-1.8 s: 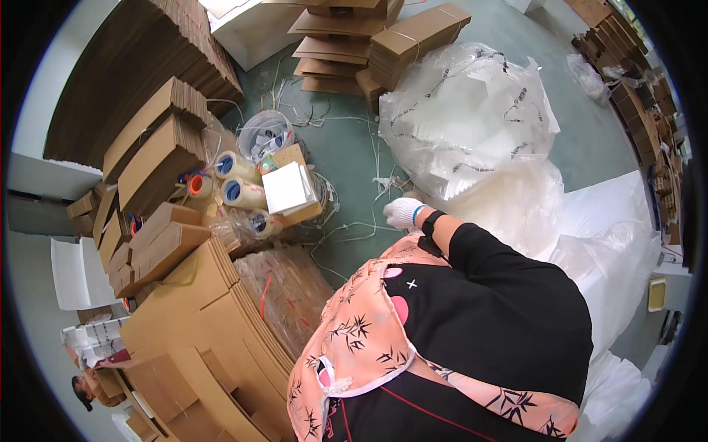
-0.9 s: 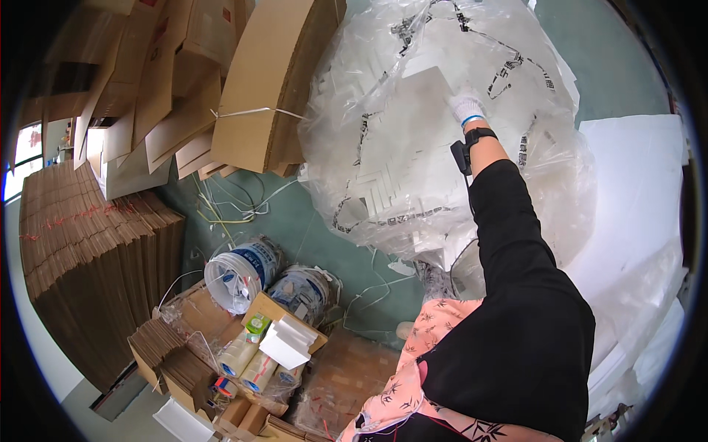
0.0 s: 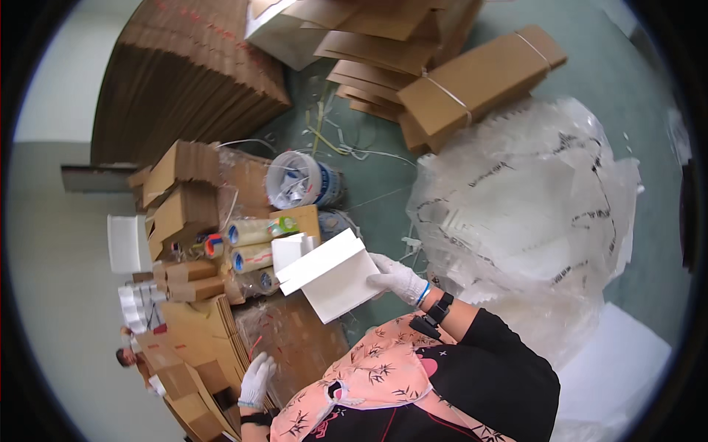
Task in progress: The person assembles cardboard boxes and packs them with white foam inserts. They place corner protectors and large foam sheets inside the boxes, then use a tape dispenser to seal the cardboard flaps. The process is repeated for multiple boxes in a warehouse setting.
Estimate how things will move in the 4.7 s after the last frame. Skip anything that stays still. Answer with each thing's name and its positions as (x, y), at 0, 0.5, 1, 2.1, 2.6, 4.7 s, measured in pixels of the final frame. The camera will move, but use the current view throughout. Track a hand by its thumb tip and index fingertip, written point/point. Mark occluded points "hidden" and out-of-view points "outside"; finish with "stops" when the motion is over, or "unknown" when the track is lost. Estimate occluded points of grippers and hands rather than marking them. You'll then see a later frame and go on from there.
white foam corner protector: (330, 276) (255, 383) (215, 434) (169, 387) (159, 409) (196, 431)
white foam corner protector: (321, 260) (285, 381) (235, 429) (167, 379) (154, 398) (173, 382)
large open cardboard box: (183, 387) (183, 387) (183, 387) (197, 399) (200, 394) (202, 386)
left hand: (264, 367)/(264, 357) (261, 401)/(247, 392) (226, 441)/(211, 441) (201, 440)/(196, 435) (200, 436)/(200, 432) outside/(206, 441)
right hand: (372, 280)/(365, 259) (246, 360)/(248, 342) (199, 422)/(201, 412) (171, 384)/(166, 385) (148, 403)/(147, 408) (172, 387)/(170, 376)

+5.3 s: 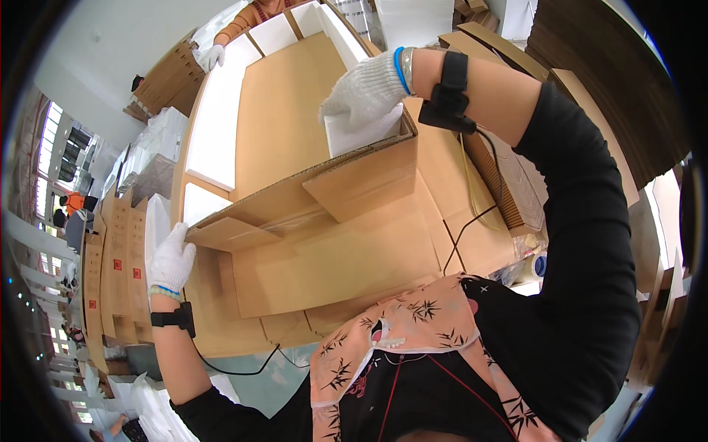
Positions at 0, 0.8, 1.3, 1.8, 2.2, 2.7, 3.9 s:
flat white foam pad: hidden (525, 304) (525, 304) (518, 267) (499, 206) (409, 48) (280, 175)
left hand: (190, 247)/(183, 226) (223, 264)/(208, 242) (331, 274)/(329, 255) (347, 270)/(339, 253) (280, 291)/(273, 279) (272, 299)/(264, 285) (280, 302)/(269, 290)
right hand: (344, 132)/(327, 121) (584, 207)/(590, 195) (503, 322)/(501, 326) (485, 259)/(482, 261) (496, 233)/(496, 233) (491, 100)/(491, 74) (598, 174)/(607, 169)

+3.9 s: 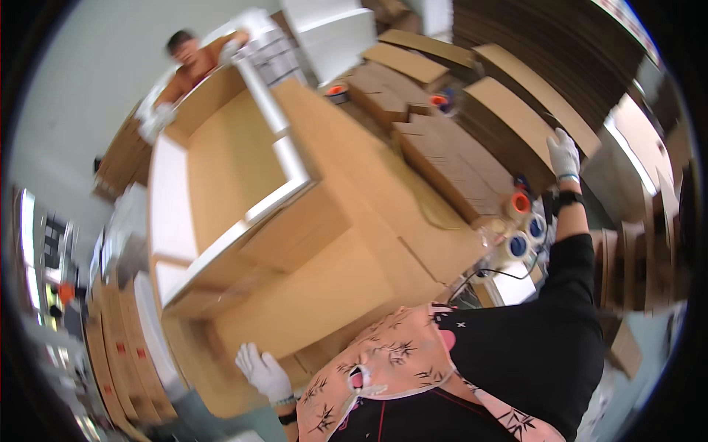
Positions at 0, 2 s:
long cardboard sheet: (518, 119) (183, 198)
left hand: (264, 356)/(251, 347) (110, 329)/(107, 317)
right hand: (547, 139)/(557, 130) (285, 125)/(278, 96)

